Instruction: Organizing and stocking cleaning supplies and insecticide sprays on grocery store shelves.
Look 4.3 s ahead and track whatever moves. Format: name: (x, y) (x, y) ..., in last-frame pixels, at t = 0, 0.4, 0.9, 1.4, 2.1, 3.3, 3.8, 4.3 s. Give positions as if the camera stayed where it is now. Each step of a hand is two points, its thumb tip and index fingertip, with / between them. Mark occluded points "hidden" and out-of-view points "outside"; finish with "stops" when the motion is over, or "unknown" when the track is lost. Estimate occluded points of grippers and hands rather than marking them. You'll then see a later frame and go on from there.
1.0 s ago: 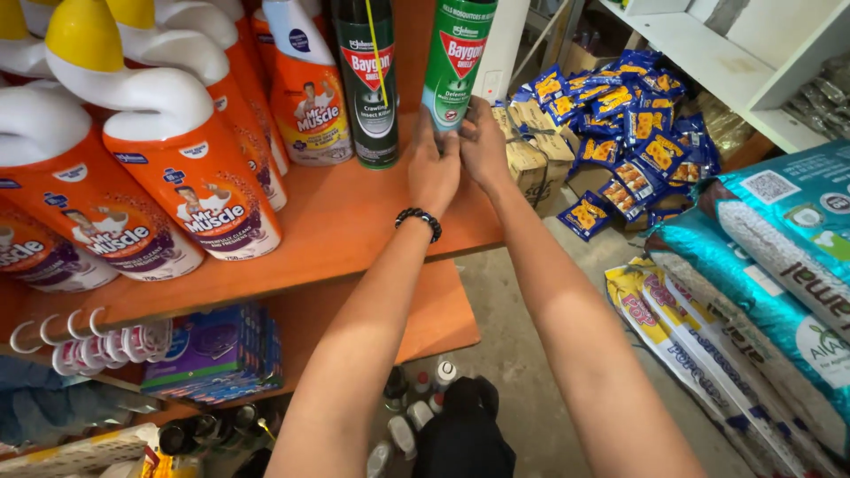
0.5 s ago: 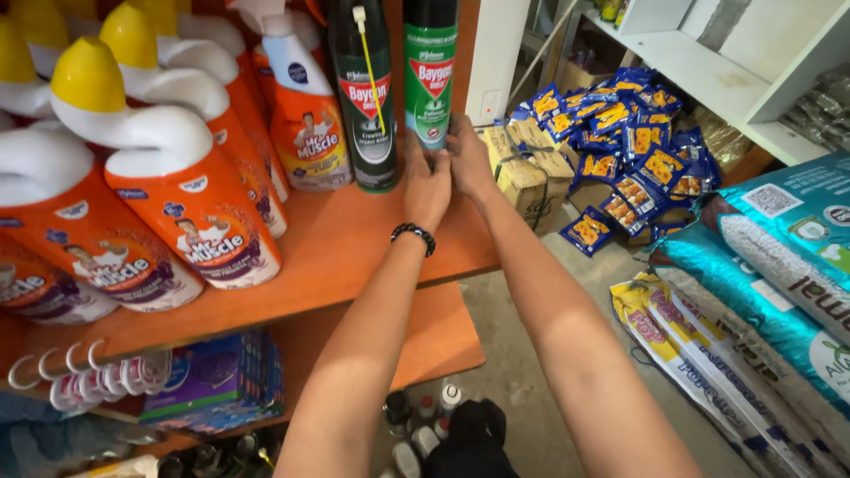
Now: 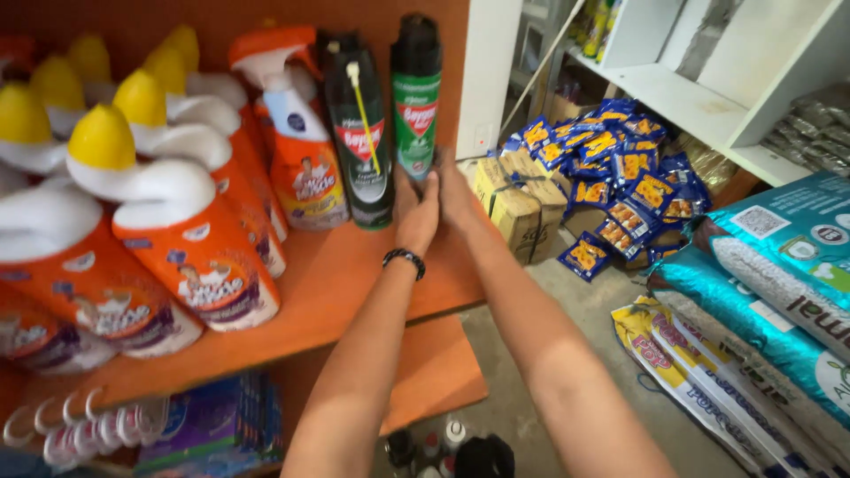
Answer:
green Baygon spray can: (416, 106) (405, 107) (403, 105) (404, 112) (402, 144) stops
left hand: (433, 176)/(401, 157) (436, 174)/(400, 158) (421, 172)/(403, 160) (415, 178)/(407, 165) (414, 278)/(409, 249) outside outside outside
right hand: (445, 152)/(425, 151) (441, 149)/(422, 151) (435, 149)/(418, 153) (420, 168)/(422, 150) (459, 223)/(465, 193) outside outside outside/(272, 475)

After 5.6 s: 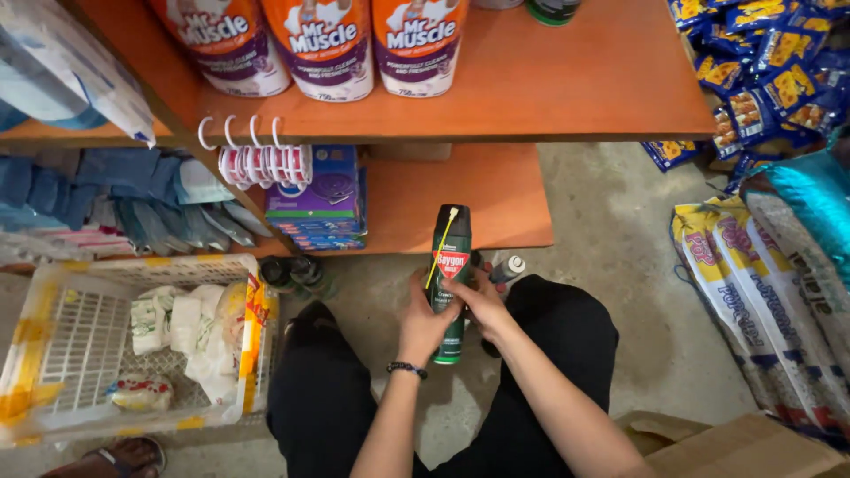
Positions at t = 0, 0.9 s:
black Baygon spray can with yellow straw: (450, 281) (465, 267)
left hand: (460, 298)/(426, 266) (478, 323)/(431, 279)
right hand: (446, 281)/(449, 268) (488, 272)/(492, 237)

